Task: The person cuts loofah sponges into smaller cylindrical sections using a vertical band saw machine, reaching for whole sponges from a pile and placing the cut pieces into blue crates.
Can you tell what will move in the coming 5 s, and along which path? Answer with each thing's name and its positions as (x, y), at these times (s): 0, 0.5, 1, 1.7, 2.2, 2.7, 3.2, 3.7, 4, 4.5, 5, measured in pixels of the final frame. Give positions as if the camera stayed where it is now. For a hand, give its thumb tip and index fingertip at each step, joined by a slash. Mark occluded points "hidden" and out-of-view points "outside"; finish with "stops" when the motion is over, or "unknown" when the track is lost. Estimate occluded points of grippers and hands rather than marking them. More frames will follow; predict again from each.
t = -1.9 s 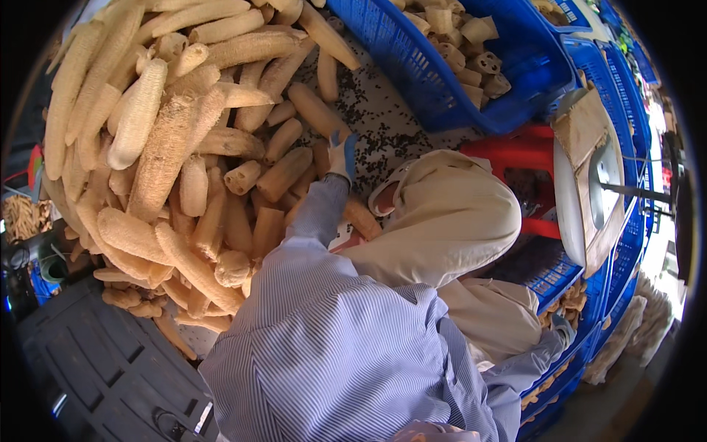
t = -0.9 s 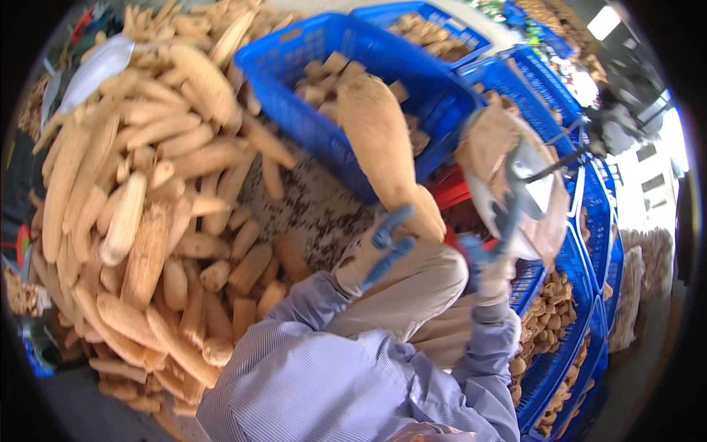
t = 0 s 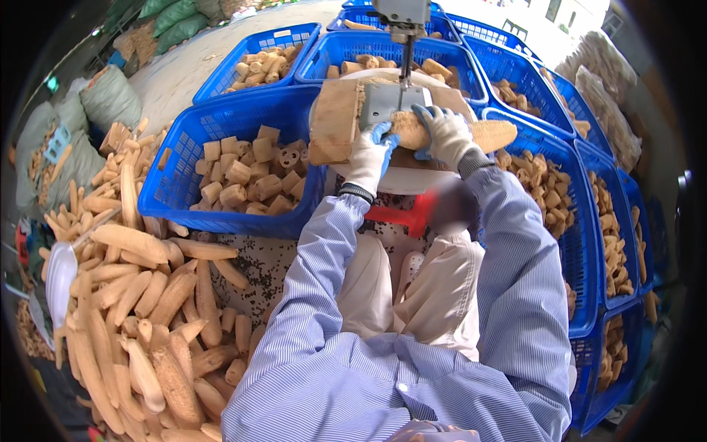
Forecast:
long dried loofah sponge: (453, 134) (450, 117) (441, 104) (583, 247) (508, 198) (423, 128) (411, 123) (416, 113) (411, 105) (411, 102) (427, 111)
left hand: (396, 137)/(390, 125) (390, 118)/(388, 118) (380, 100)/(379, 102) (531, 229)/(525, 221) (467, 199)/(463, 156) (381, 119)/(369, 98) (375, 116)/(355, 95) (368, 108)/(368, 99) (369, 84)/(366, 91) (367, 73)/(358, 82) (288, 82)/(280, 100)
right hand: (421, 151)/(415, 106) (419, 132)/(416, 98) (412, 116)/(412, 86) (543, 260)/(566, 201) (498, 222)/(504, 166) (435, 147)/(432, 105) (428, 142)/(421, 104) (426, 133)/(423, 100) (426, 117)/(434, 101) (420, 110)/(426, 93) (429, 131)/(432, 106)

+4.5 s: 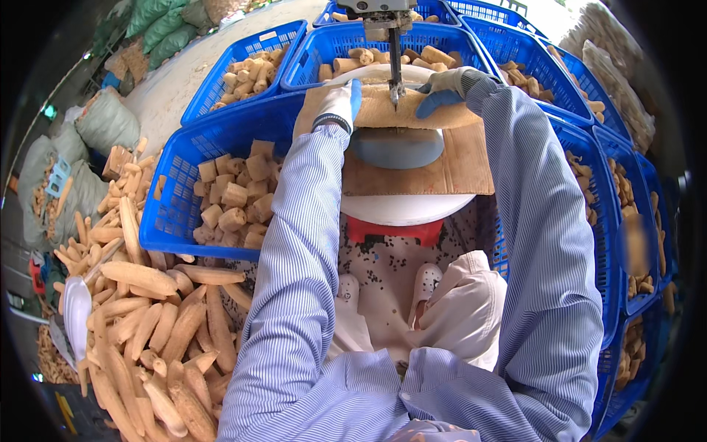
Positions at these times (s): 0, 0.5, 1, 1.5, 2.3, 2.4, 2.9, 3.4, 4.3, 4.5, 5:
long dried loofah sponge: (409, 108) (427, 119) (406, 161) (404, 140) (402, 134) (400, 133) (398, 123) (394, 116) (394, 111) (397, 108) (428, 127)
left hand: (354, 77)/(346, 87) (260, 103)/(258, 121) (375, 173)/(370, 145) (365, 147)/(358, 121) (364, 133)/(339, 107) (363, 132)/(340, 107) (352, 113)/(352, 102) (355, 90)/(351, 100) (368, 102)/(354, 96) (367, 98)/(353, 96) (330, 142)/(312, 130)
right hand: (421, 116)/(427, 92) (434, 142)/(435, 109) (437, 183)/(440, 112) (428, 158)/(439, 113) (423, 153)/(434, 112) (422, 152)/(433, 112) (417, 135)/(433, 104) (416, 105)/(441, 97) (417, 109)/(436, 93) (419, 106)/(440, 91) (438, 115)/(439, 120)

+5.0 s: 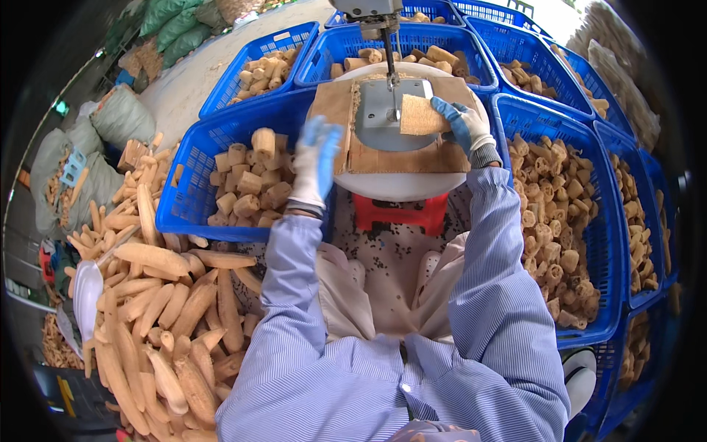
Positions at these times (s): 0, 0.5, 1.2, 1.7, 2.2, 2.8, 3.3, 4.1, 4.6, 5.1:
long dried loofah sponge: (424, 115) (414, 120) (412, 114) (412, 103) (418, 99) (404, 137) (387, 125) (382, 126) (381, 120) (378, 111)
thin loofah slice: hidden hidden hidden hidden hidden hidden hidden (355, 166) (358, 153) (359, 141)
left hand: (335, 126)/(321, 118) (393, 133)/(392, 131) (387, 128)/(389, 124) (384, 113)/(386, 109) (393, 131)/(384, 101) (373, 123)/(376, 117) (366, 125)/(362, 106) (371, 142)/(357, 102) (374, 127)/(366, 102) (369, 118)/(363, 95)
right hand: (431, 103)/(435, 109) (417, 119)/(426, 108) (414, 118)/(428, 101) (414, 106)/(431, 92) (418, 103)/(434, 90) (417, 147)/(416, 118) (408, 138)/(415, 116) (398, 129)/(406, 121) (403, 125)/(407, 119) (402, 119)/(407, 114)

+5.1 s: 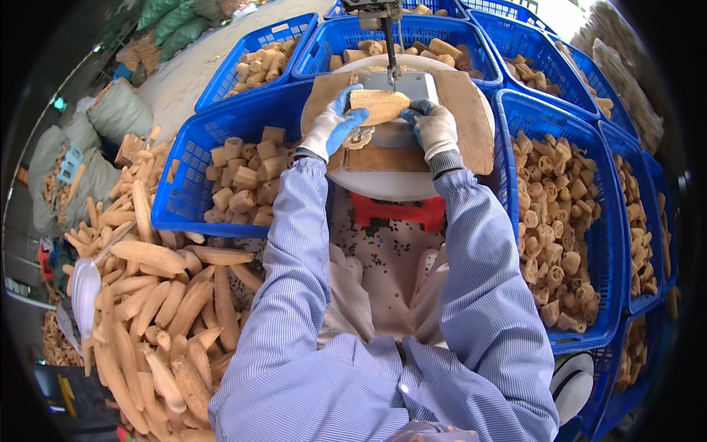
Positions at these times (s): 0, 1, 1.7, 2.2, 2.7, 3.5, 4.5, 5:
long dried loofah sponge: (379, 106) (349, 144) hidden hidden hidden hidden hidden hidden
short dried loofah sponge: hidden hidden (269, 357) (269, 357) (269, 357) (248, 317) (379, 166) (422, 126)
thin loofah slice: (358, 137) (323, 188) hidden hidden hidden hidden hidden hidden
small loofah end piece: hidden (401, 129) (327, 197) (562, 181) hidden hidden hidden hidden
left hand: (369, 113)/(363, 89) (312, 143)/(332, 162) (307, 190)/(287, 177) (291, 254)/(284, 243) (319, 317)/(312, 331) (258, 323)/(257, 316) (354, 185)/(342, 144) (397, 139)/(393, 126)
right hand: (404, 114)/(409, 109) (412, 124)/(406, 129) (322, 204)/(322, 197) (556, 178)/(550, 161) (551, 272)/(552, 270) (562, 241)/(566, 225) (447, 132)/(436, 125) (422, 150)/(420, 98)

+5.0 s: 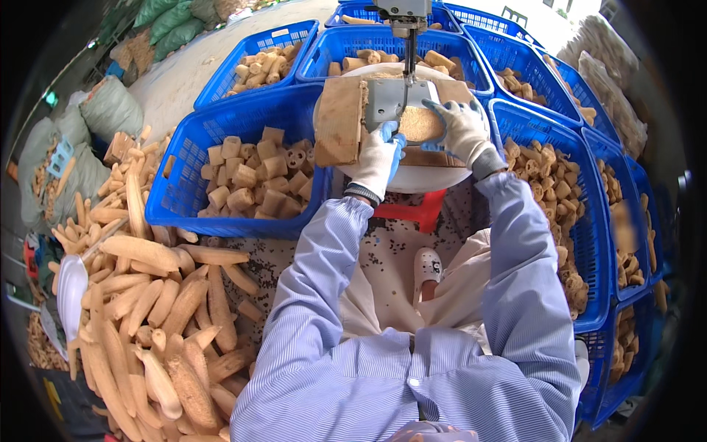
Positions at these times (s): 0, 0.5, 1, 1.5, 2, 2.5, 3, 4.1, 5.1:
short dried loofah sponge: (433, 125) (428, 113) (425, 103) (430, 92) (529, 177) (564, 230) (485, 163) (387, 122) (385, 118)
left hand: (407, 137)/(402, 126) (398, 122)/(399, 120) (395, 108)/(392, 110) (395, 99)/(393, 101) (452, 130)/(452, 133) (542, 203)/(541, 205) (441, 164)/(440, 125) (364, 127)/(341, 103) (361, 124)/(343, 97)
right hand: (428, 148)/(427, 101) (428, 132)/(426, 93) (422, 119)/(421, 86) (421, 112)/(419, 76) (517, 175)/(511, 154) (553, 243)/(572, 206) (496, 185)/(511, 145) (422, 131)/(425, 116) (414, 129)/(420, 113)

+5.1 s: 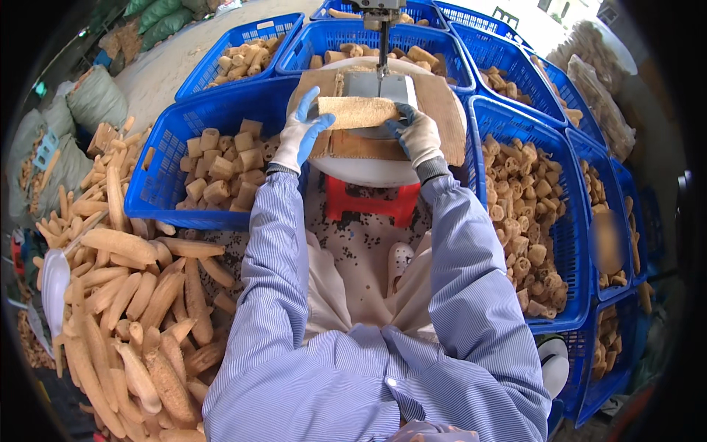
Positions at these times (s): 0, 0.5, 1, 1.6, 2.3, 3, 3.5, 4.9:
short dried loofah sponge: (358, 112) (363, 105) (360, 98) (338, 100) (458, 171) (645, 322) hidden hidden
left hand: (335, 118)/(320, 90) (340, 107)/(330, 87) (335, 81)/(324, 85) (309, 87)/(315, 96) (427, 166)/(448, 180) (453, 257)/(445, 205) (280, 247)/(241, 230) (305, 324)/(302, 311)
right hand: (390, 124)/(398, 108) (391, 116)/(399, 102) (390, 95)/(395, 97) (417, 95)/(417, 102) (528, 243)/(525, 230) (641, 322)/(653, 318) (501, 72)/(509, 58) (491, 164)/(491, 158)

